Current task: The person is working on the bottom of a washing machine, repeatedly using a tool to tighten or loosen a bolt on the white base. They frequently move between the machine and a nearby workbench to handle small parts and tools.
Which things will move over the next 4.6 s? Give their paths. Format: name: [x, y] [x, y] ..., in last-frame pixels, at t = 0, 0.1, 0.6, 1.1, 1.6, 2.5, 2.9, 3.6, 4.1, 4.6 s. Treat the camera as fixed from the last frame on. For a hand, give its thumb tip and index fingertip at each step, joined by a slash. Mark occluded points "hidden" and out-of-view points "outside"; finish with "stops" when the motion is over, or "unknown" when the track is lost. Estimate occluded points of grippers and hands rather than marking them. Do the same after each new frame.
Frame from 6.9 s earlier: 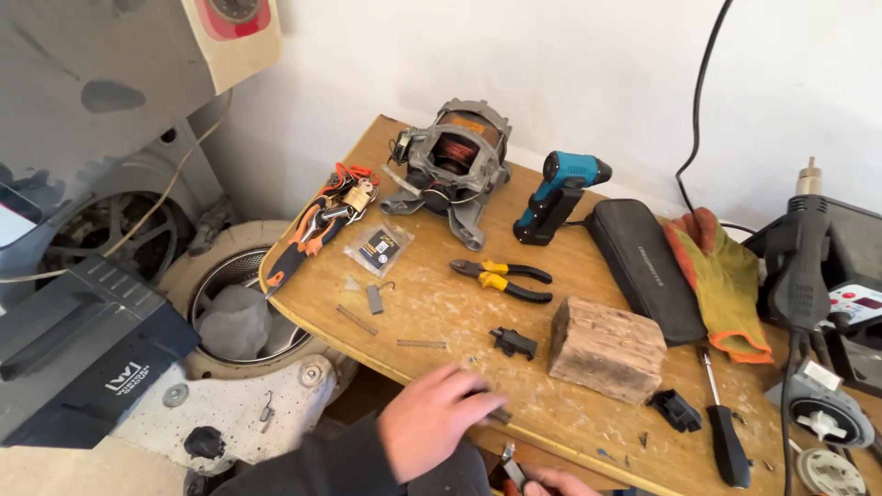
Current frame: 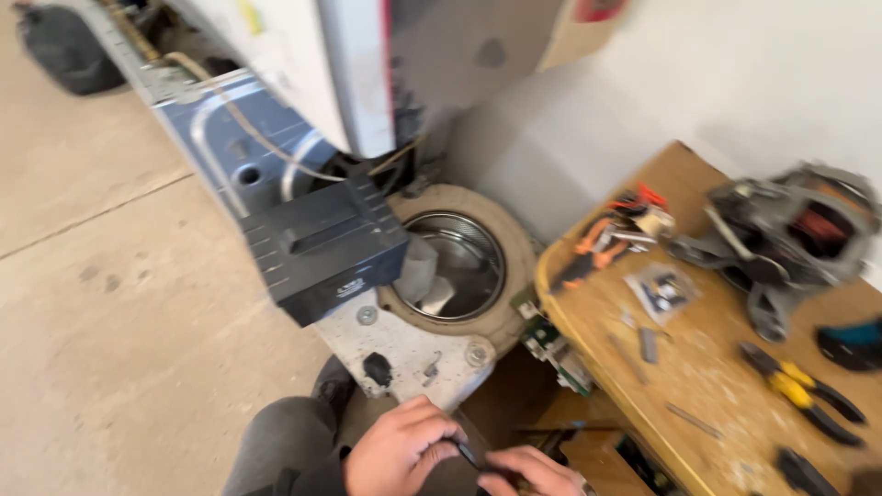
small dark carbon brush block: [469, 455] [437, 427] [394, 383] [376, 372] [385, 376] [384, 379] [382, 379] [386, 375] [386, 382] [388, 383]
left hand: [454, 456]/[454, 441] [423, 429]/[424, 420] [354, 376]/[361, 364] [358, 376]/[368, 359] stops
right hand: outside/[500, 492] [449, 449]/[457, 433] [386, 384]/[389, 376] [376, 377]/[375, 369] [383, 384]/[383, 376] [380, 384]/[382, 377] [383, 387]/[386, 381] [384, 383]/[387, 376] [384, 387]/[386, 381] [384, 390]/[387, 386]

